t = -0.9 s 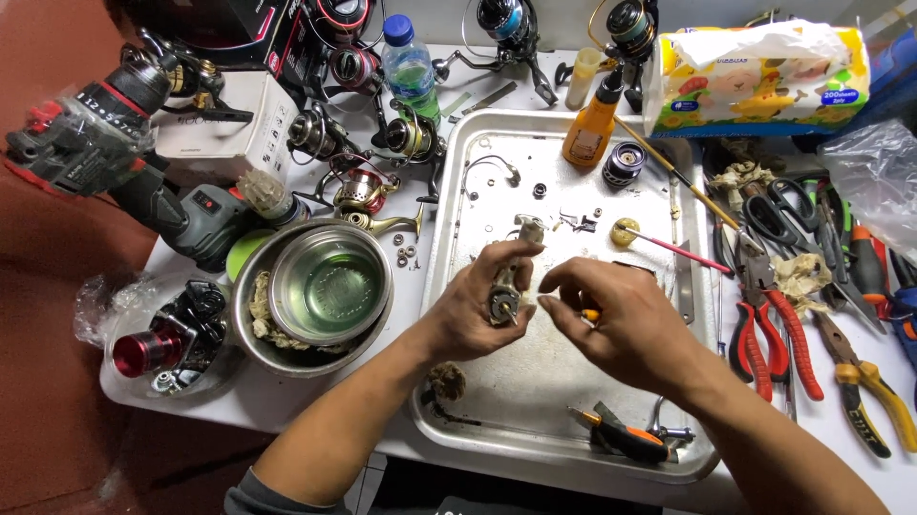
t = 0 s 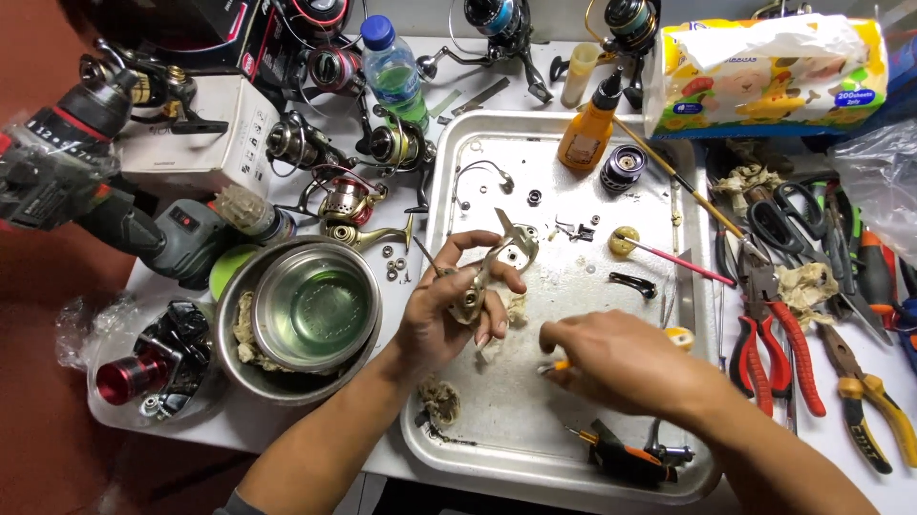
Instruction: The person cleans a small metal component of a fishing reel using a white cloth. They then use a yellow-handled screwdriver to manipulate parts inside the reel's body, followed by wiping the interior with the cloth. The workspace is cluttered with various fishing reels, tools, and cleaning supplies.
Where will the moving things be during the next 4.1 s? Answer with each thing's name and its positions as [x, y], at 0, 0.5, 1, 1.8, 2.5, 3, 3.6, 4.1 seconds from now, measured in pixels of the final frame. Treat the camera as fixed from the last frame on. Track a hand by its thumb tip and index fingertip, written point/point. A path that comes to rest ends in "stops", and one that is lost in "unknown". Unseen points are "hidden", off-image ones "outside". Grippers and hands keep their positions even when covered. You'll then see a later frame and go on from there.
silver fishing reel body: [470, 298] [459, 271] [461, 276] [449, 277] [464, 260] [495, 248] [487, 271] [474, 268]
yellow-handled screwdriver: [623, 352] [614, 341] [739, 206] [594, 256] [618, 245] [648, 226] [626, 268] [619, 289]
left hand: [469, 273]/[494, 238] [448, 251]/[476, 225] [445, 267]/[467, 232] [431, 254]/[464, 220] [423, 222]/[478, 199] [446, 204]/[496, 172] [454, 230]/[514, 192] [462, 223]/[518, 200]
right hand: [563, 376]/[552, 358] [564, 362]/[569, 367] [672, 243]/[643, 236] [574, 284]/[549, 288] [621, 289]/[609, 254] [663, 293]/[650, 227] [651, 320]/[635, 284] [645, 338]/[641, 297]

